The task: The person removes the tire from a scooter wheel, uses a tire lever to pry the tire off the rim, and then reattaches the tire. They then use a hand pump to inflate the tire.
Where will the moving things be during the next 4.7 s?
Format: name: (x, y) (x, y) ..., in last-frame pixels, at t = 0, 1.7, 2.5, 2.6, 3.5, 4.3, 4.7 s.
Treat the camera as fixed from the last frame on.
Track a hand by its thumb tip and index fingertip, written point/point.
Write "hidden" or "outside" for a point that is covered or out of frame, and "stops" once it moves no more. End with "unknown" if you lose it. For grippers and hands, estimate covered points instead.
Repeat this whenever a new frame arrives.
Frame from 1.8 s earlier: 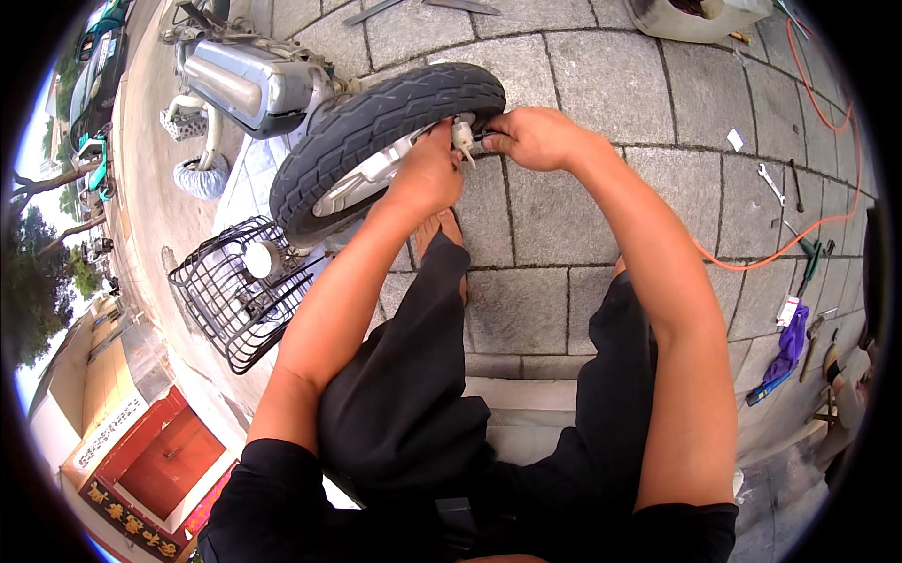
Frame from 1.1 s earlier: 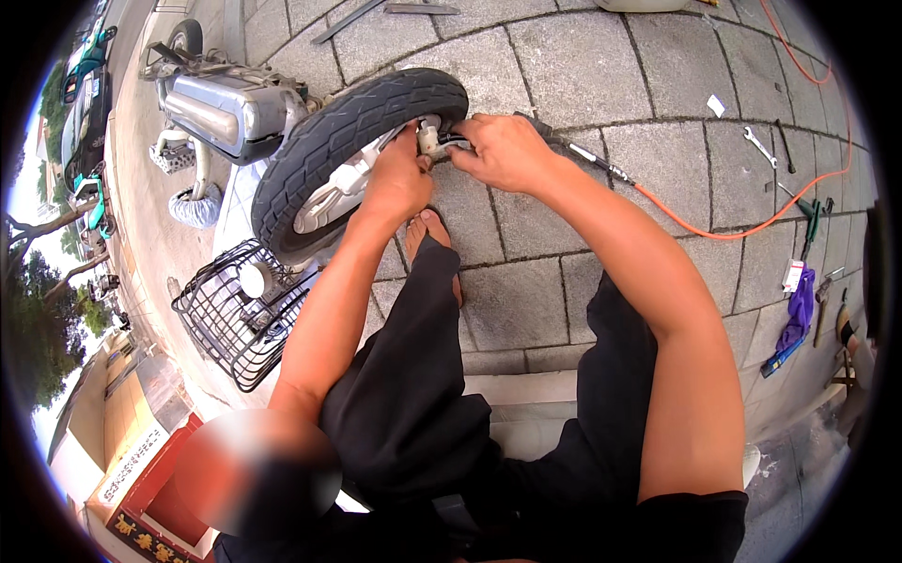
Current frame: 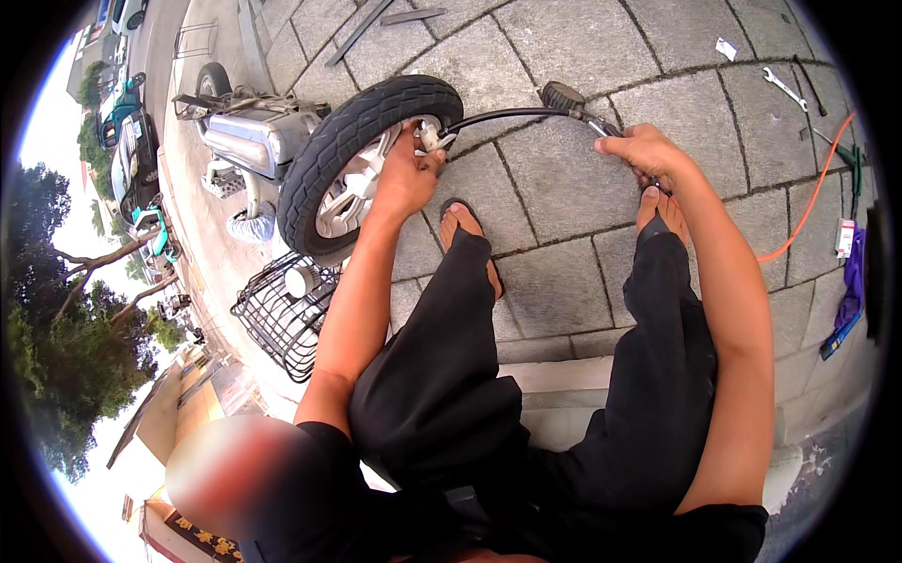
tire inflator with round gauge and hose: (571, 111) (582, 85) stops
left hand: (440, 155)/(416, 122) (347, 170)/(305, 137) stops
right hand: (598, 148)/(621, 159) (606, 117)/(629, 110) (606, 119)/(630, 112) (606, 119)/(630, 112) (590, 128)/(633, 105) (608, 121)/(627, 107) (603, 125)/(627, 105)

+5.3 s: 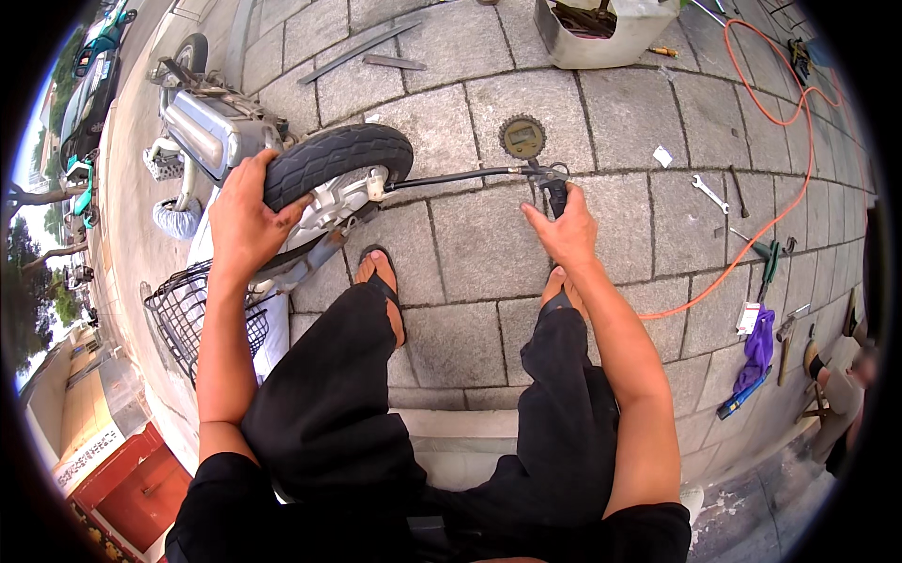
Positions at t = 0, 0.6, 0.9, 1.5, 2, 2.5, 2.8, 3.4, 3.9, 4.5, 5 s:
tire inflator with round gauge and hose: (526, 167) (525, 167) (523, 166) (521, 166) (523, 167) (526, 161) (530, 161) (693, 251) (514, 270) stops
left hand: (298, 200)/(273, 153) (298, 199)/(274, 152) (298, 200)/(274, 152) (312, 207)/(287, 172) (405, 192)/(394, 212) (390, 198)/(397, 204) (392, 201)/(407, 205) (440, 282)/(437, 274) (404, 297)/(393, 298) (419, 292)/(407, 304) (417, 285)/(402, 301)
right hand: (526, 208)/(565, 186) (537, 204)/(560, 186) (528, 207)/(565, 185) (527, 205)/(565, 183) (530, 206)/(568, 187) (535, 202)/(570, 180) (545, 195)/(580, 170) (679, 283)/(693, 300) (620, 179)/(615, 230) (376, 276)/(357, 407) (307, 213)/(324, 354)

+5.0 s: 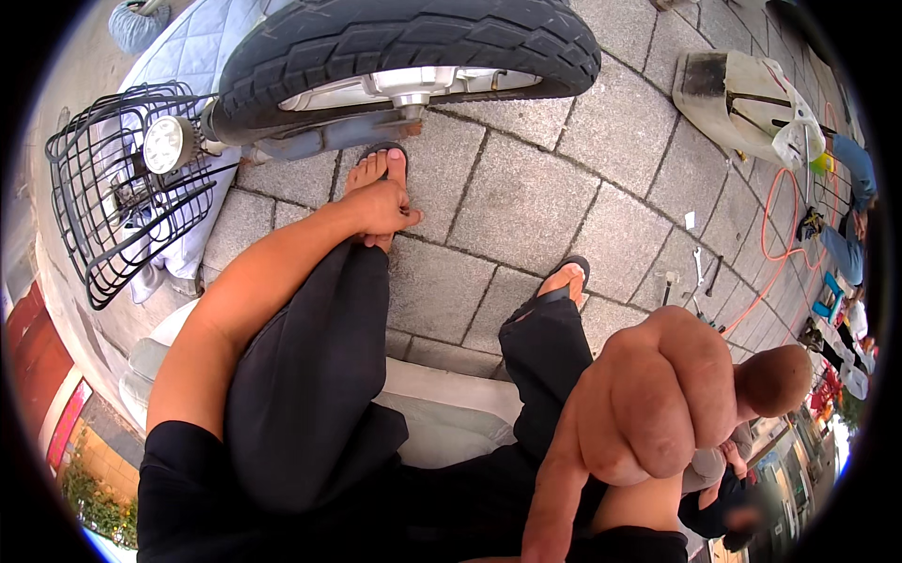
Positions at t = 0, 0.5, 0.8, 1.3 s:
right hand: (808, 319)/(712, 453) (591, 117)/(578, 171) (583, 122)/(562, 154) (578, 126)/(558, 139)

